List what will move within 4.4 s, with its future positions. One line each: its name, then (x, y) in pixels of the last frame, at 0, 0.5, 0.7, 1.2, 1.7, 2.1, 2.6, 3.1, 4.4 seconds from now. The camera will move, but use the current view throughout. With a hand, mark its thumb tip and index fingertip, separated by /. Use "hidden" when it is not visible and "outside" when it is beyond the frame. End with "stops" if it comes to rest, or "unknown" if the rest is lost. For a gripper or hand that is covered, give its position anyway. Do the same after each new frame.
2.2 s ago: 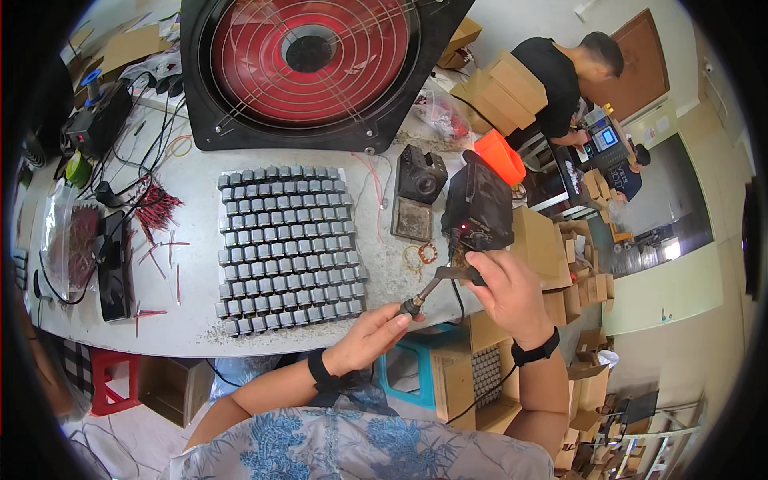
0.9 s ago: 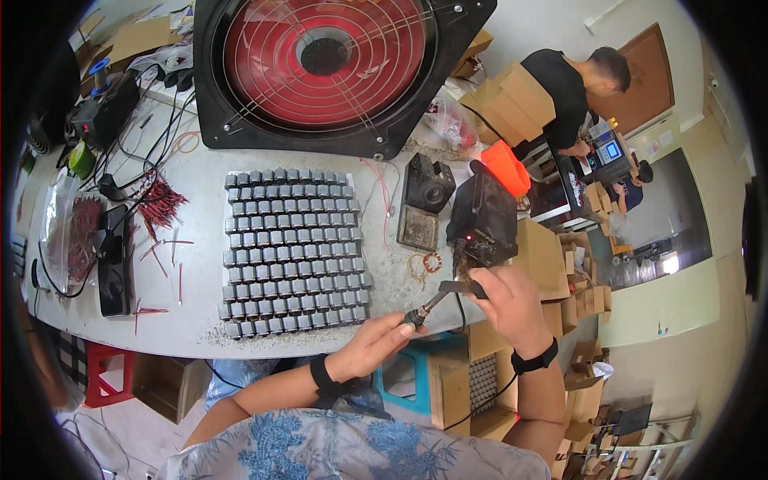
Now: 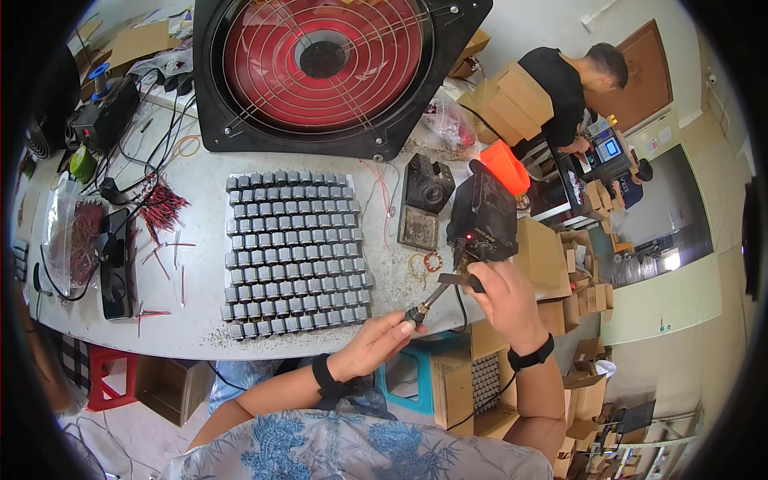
soldering iron: (415, 316) (417, 318) (416, 317) (414, 314) (416, 316) (416, 318) (416, 323) (401, 303) (329, 299)
black-handled scraping blade: (466, 281) (477, 264) (467, 286) (469, 280) (480, 267) (482, 275) (488, 274) (447, 389) (374, 351)
left hand: (410, 323)/(422, 337) (409, 324)/(422, 338) (412, 326)/(422, 338) (410, 324)/(420, 338) (410, 324)/(420, 338) (412, 326)/(418, 341) (412, 333)/(418, 341) (395, 313)/(412, 315) (327, 318)/(348, 308)
right hand: (469, 293)/(475, 268) (476, 283)/(483, 260) (470, 295)/(477, 273) (471, 292)/(478, 268) (477, 284)/(488, 261) (478, 289)/(488, 265) (481, 289)/(493, 265) (422, 389)/(433, 384) (363, 358)/(367, 347)

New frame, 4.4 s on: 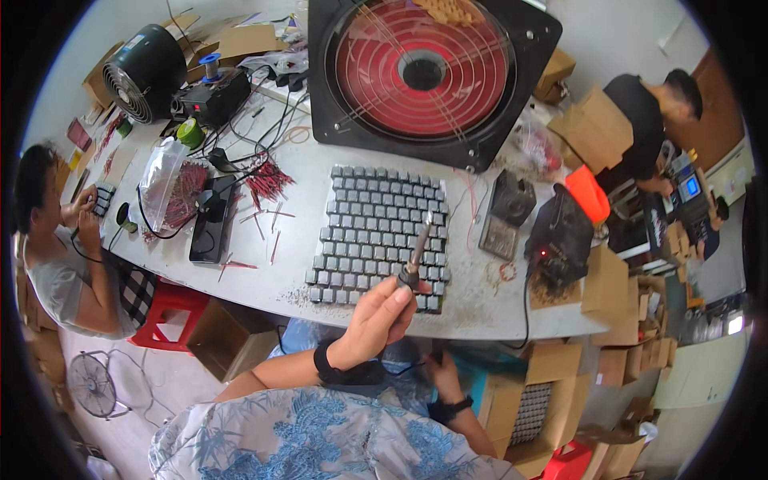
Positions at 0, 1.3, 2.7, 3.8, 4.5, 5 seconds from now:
soldering iron: (408, 276) (457, 304) (466, 312) (470, 315) (472, 309) (473, 322)
black-handled scraping blade: (437, 353) (523, 281) (557, 287) (526, 291) (559, 292) (535, 310)
left hand: (403, 290)/(423, 289) (455, 313)/(465, 316) (467, 324)/(469, 323) (459, 314)/(474, 334) (466, 316)/(473, 324) (469, 340)/(470, 328)
right hand: (425, 356)/(431, 348) (513, 293)/(527, 272) (549, 293)/(561, 278) (522, 311)/(539, 283) (549, 298)/(566, 284) (541, 321)/(551, 291)

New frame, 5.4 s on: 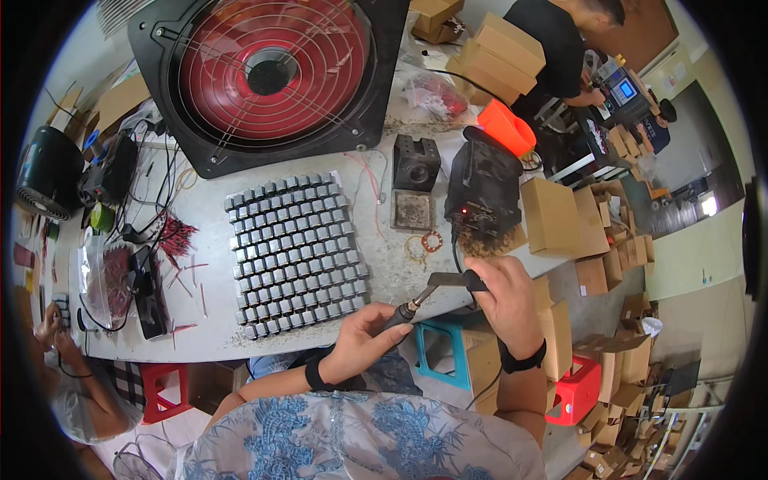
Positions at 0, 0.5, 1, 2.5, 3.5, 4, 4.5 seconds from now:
soldering iron: (404, 312) (373, 301) (352, 300) (347, 277) (305, 294) (372, 304) (498, 266)
black-handled scraping blade: (462, 280) (457, 240) (439, 174) hidden hidden hidden hidden
left hand: (405, 332)/(403, 320) (371, 316)/(377, 307) (342, 314)/(357, 299) (338, 294)/(356, 282) (307, 312)/(323, 293) (358, 334)/(371, 303) (248, 340)/(235, 297)
right hand: (476, 288)/(473, 259) (455, 253)/(464, 230) (428, 201)/(441, 187) (429, 452)/(400, 451) outside (368, 339)/(372, 303) (502, 284)/(481, 267)

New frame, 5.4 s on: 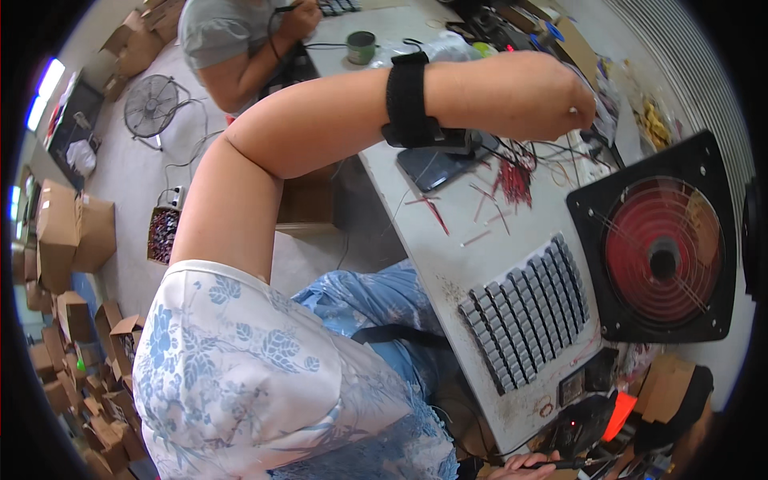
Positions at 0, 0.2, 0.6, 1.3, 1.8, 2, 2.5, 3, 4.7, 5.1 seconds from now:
soldering iron: (566, 463) (567, 460) (569, 456) (571, 447) (575, 430) (579, 430) (572, 430) (575, 431) (601, 392) (612, 396)
left hand: (574, 120)/(580, 121) (521, 47)/(541, 44) (429, 97)/(435, 93) (387, 126)/(388, 120) (375, 131)/(379, 127) (380, 127)/(390, 120) (365, 114)/(394, 106) (370, 119)/(397, 113) (387, 181)/(424, 165) (400, 192)/(434, 178)
right hand: (557, 468)/(551, 450) (559, 460)/(557, 443) (568, 454)/(544, 448) (563, 454)/(541, 445) (568, 440)/(562, 425) (569, 441)/(566, 426) (531, 433)/(540, 430) (533, 436)/(544, 426) (600, 387)/(591, 379) (597, 405)/(590, 394)

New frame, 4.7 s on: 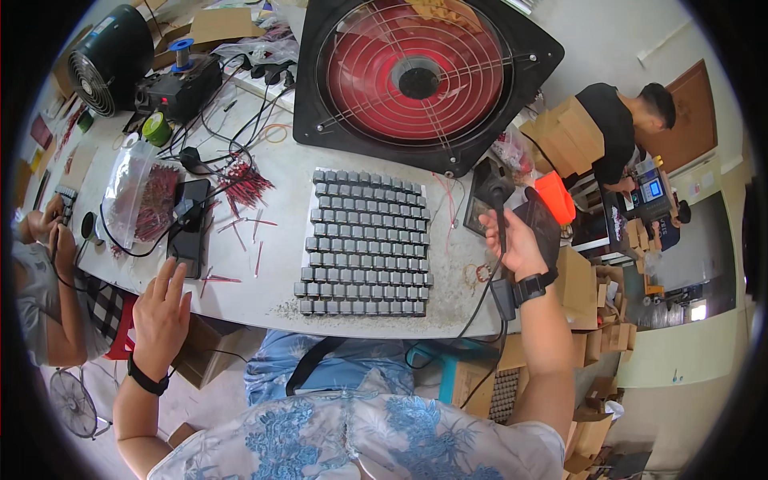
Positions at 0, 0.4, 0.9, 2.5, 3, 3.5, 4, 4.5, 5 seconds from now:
left hand: (179, 300)/(178, 266) (189, 298)/(189, 266) (192, 305)/(190, 282) outside unknown
right hand: (505, 208)/(489, 212) (517, 224)/(501, 223) (534, 251)/(522, 250) unknown

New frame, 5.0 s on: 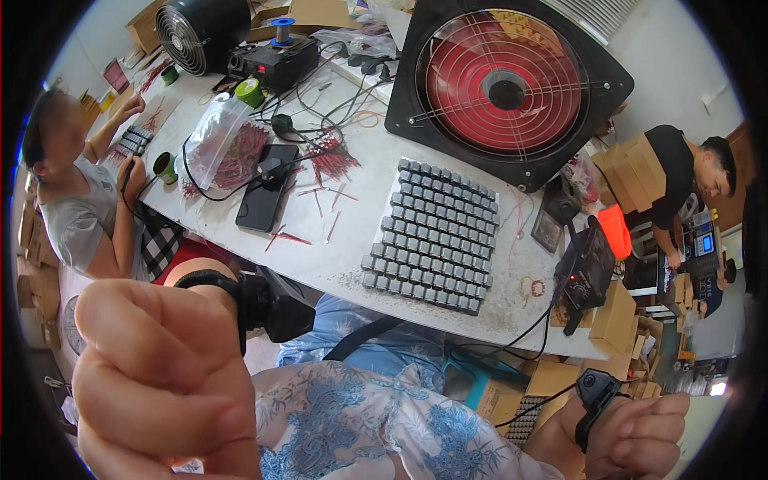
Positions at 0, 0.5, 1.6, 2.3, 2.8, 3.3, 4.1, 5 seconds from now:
red-framed eyeglasses: hidden outside (449, 288) (382, 243) (384, 199) (351, 191) stops
left hand: outside outside (380, 304)/(441, 308) (336, 281)/(341, 273) (354, 227)/(361, 199) outside unknown
right hand: outside outside/(639, 463) (524, 318)/(535, 305) (458, 323)/(447, 298) (477, 367)/(478, 350) (463, 381)/(466, 366) (457, 296)/(457, 283) unknown

